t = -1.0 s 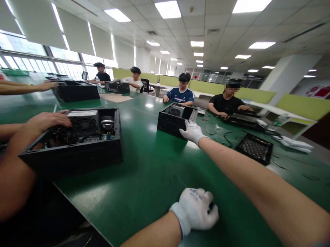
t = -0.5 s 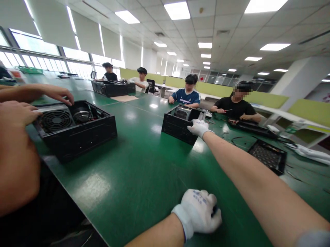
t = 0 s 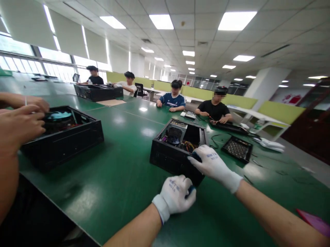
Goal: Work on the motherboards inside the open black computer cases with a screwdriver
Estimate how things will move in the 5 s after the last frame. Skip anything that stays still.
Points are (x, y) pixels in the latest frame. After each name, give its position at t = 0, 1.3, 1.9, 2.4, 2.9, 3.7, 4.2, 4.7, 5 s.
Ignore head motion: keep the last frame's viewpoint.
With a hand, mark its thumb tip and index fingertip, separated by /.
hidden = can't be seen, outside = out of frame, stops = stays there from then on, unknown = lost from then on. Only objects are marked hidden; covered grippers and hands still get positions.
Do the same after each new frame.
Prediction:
open black computer case: (178, 148) outside outside stops
CPU cooler with fan: (174, 135) (174, 135) (204, 197) hidden hidden (250, 195) stops
left hand: (193, 191)/(189, 190) outside (225, 223)/(200, 199) unknown
right hand: (188, 157)/(195, 158) outside (309, 208)/(278, 204) (309, 210)/(281, 207) (303, 208)/(278, 206) (301, 208)/(278, 206) (302, 209)/(279, 209) (301, 210)/(278, 210) (300, 210)/(276, 208)

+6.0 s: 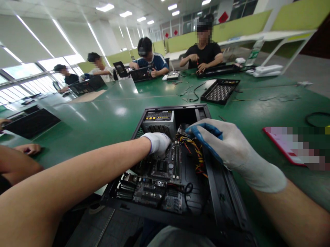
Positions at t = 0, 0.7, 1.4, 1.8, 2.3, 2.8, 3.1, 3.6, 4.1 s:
open black computer case: (173, 169) (170, 161) (74, 138) (45, 136) stops
open black computer case: (141, 74) (141, 74) (141, 74) (141, 74) (141, 74) (141, 74) (141, 74) (139, 105) (129, 118)
left hand: (162, 158)/(167, 150) (170, 153)/(164, 153) unknown
right hand: (193, 128)/(190, 134) (214, 148)/(219, 132) (102, 118)/(113, 115) (112, 144)/(125, 134) (186, 158)/(188, 145) (185, 165)/(184, 152) stops

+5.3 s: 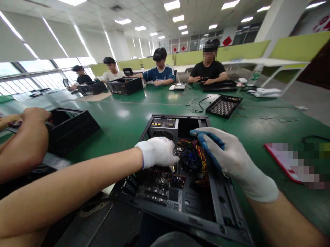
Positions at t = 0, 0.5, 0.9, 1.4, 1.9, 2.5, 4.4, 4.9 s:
right hand: (199, 137)/(192, 133) (196, 145)/(190, 142) (195, 145)/(190, 143) stops

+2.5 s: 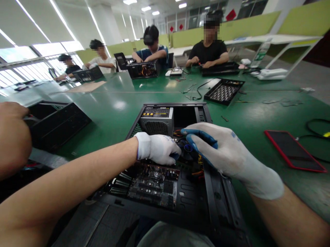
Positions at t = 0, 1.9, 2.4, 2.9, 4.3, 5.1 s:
green RAM stick: (176, 159) hidden hidden hidden (186, 179) (186, 179)
right hand: (188, 138)/(182, 136) (189, 137)/(184, 135) (190, 137)/(184, 138) (190, 138)/(184, 140) (216, 151)/(194, 128) (193, 134)/(179, 119)

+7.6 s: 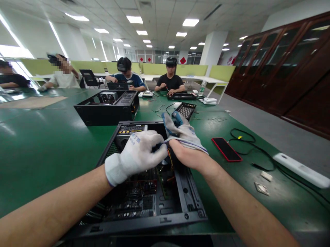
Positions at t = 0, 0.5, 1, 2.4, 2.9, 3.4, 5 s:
left hand: (165, 145)/(160, 152) (172, 160)/(165, 165) (186, 172)/(177, 173) unknown

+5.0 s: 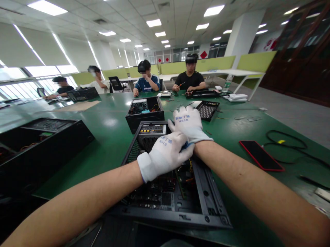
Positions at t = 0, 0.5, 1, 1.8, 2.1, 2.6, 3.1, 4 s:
left hand: (194, 145)/(186, 148) (205, 164)/(198, 161) (168, 160)/(169, 156) (157, 162)/(161, 156) (157, 162)/(160, 158) (155, 162)/(161, 157) (155, 164)/(159, 158) (156, 168)/(159, 160)
right hand: (168, 119)/(176, 117) (181, 99)/(167, 105) unknown

